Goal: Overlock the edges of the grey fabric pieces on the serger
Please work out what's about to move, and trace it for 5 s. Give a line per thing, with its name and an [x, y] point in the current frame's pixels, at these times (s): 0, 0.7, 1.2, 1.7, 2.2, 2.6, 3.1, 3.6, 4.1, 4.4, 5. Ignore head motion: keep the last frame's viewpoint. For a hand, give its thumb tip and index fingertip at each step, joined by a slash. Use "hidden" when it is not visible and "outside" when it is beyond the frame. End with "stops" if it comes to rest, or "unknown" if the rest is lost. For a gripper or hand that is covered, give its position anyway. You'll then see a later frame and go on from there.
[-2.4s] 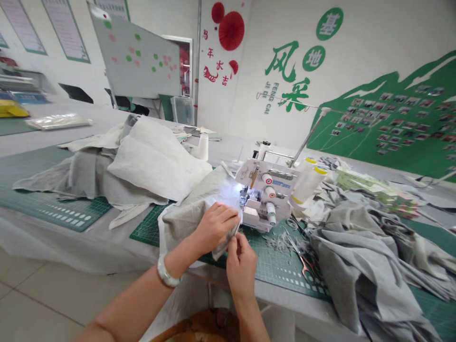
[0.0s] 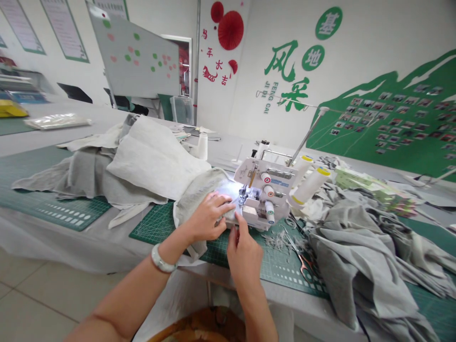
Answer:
light grey fabric piece: [198, 198] [198, 196] [197, 195] [196, 193] [195, 198] [197, 224] [204, 226] [207, 228] [209, 224] [209, 227] [210, 228]
left hand: [223, 219]/[238, 208] [226, 214]/[236, 202] [226, 211]/[234, 200] [224, 204]/[230, 196] [224, 207]/[226, 198] [224, 204]/[223, 206] [225, 190]/[223, 193] [232, 192]/[234, 191] [227, 179]/[226, 181] [228, 181]/[225, 183] [254, 164]/[253, 168]
right hand: [236, 229]/[236, 215] [231, 233]/[236, 214] [227, 230]/[230, 209] [224, 226]/[228, 206] [225, 226]/[228, 206] [226, 221]/[224, 211] [224, 227]/[228, 211] [224, 227]/[228, 209] [228, 228]/[230, 210] stops

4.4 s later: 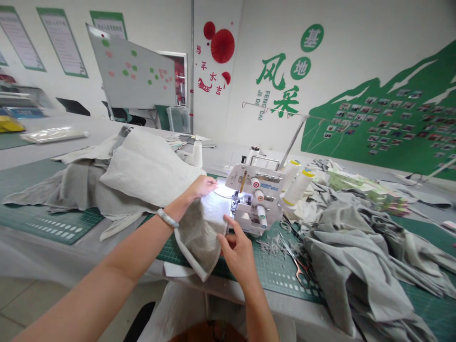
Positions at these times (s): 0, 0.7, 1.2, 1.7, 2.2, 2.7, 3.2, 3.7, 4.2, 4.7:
light grey fabric piece: [202, 235] [202, 236] [203, 235] [202, 239] [199, 251] stops
left hand: [221, 187]/[219, 189] [245, 170]/[244, 174] [246, 163]/[243, 168] [223, 212]/[230, 209] [224, 226]/[231, 222] [228, 224]/[236, 220] [225, 225]/[234, 221] [223, 226]/[232, 216] [225, 225]/[233, 218] [224, 231]/[232, 217]
right hand: [221, 236]/[223, 217] [222, 234]/[223, 218] [221, 235]/[223, 218] [221, 241]/[224, 224] [216, 257]/[215, 238] [221, 250]/[219, 244] [232, 232]/[231, 219] [228, 222]/[229, 212] [231, 224]/[231, 214] [230, 226]/[231, 215]

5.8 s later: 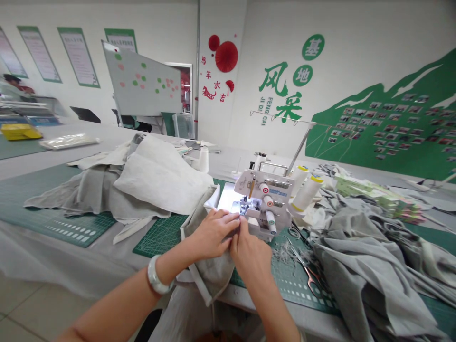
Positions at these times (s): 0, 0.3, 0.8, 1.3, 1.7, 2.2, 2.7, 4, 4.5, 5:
light grey fabric piece: [210, 260] [209, 262] [209, 260] [210, 260] [212, 251] [212, 249] [212, 247] [213, 251] [213, 250] [213, 244]
left hand: [230, 238]/[244, 223] [232, 237]/[244, 226] [234, 239]/[243, 222] [235, 241]/[246, 222] [228, 190]/[231, 192] unknown
right hand: [239, 232]/[242, 218] [238, 231]/[244, 224] [240, 235]/[240, 222] [244, 234]/[242, 220] [242, 234]/[241, 220] [242, 236]/[241, 220] [242, 236]/[241, 221] [236, 241]/[242, 222] stops

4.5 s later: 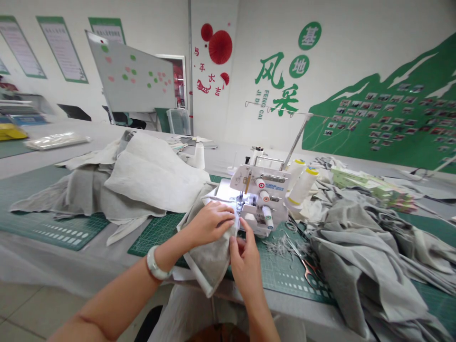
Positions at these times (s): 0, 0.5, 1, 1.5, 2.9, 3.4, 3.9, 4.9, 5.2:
light grey fabric piece: [209, 249] [210, 242] [208, 230] [209, 223] [210, 208] [210, 200] [210, 195] [212, 188] [211, 186]
left hand: [233, 222]/[238, 220] [233, 216]/[239, 211] [233, 219]/[238, 212] [233, 213]/[238, 210] [232, 213]/[237, 209] [232, 213]/[238, 208] [230, 214]/[237, 213] [233, 204]/[234, 205] [232, 201]/[230, 203]
right hand: [233, 236]/[238, 219] [231, 238]/[236, 220] [227, 240]/[234, 223] [228, 239]/[230, 225] [222, 239]/[222, 249] [227, 235]/[224, 230] [227, 233]/[224, 228] [229, 240]/[231, 216] [228, 243]/[232, 220]

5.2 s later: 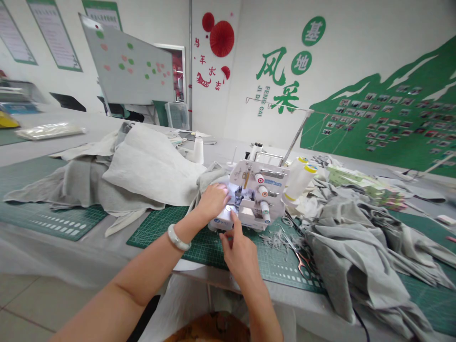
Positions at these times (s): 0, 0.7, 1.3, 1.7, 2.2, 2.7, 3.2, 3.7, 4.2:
light grey fabric piece: [209, 181] [212, 199] [212, 199] [212, 199] [212, 199] [210, 203] [205, 198] [195, 205] [190, 216]
scissors with copper handles: [296, 255] [296, 255] [296, 255] [296, 255] [296, 255] [296, 255] [296, 255] [303, 262] [290, 259]
left hand: [231, 196]/[229, 197] [225, 185]/[223, 190] [250, 164]/[246, 168] unknown
right hand: [225, 236]/[230, 213] [226, 226]/[224, 209] [227, 226]/[224, 211] [226, 227]/[224, 212] [226, 229]/[224, 212] [245, 240]/[241, 229] [314, 273]/[309, 271] [312, 279]/[315, 286] [286, 275]/[294, 276]

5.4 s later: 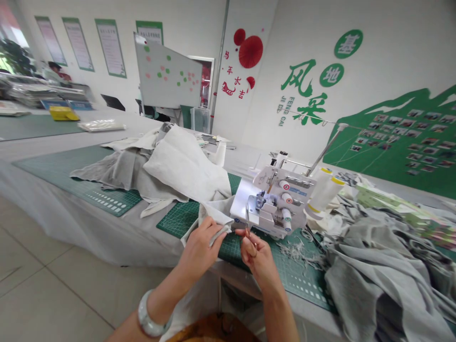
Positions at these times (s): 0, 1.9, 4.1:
light grey fabric piece: [209, 219] hidden [184, 160]
scissors with copper handles: [248, 228] [301, 254] [315, 249]
right hand: [244, 236]/[236, 233] [298, 258]/[288, 251] unknown

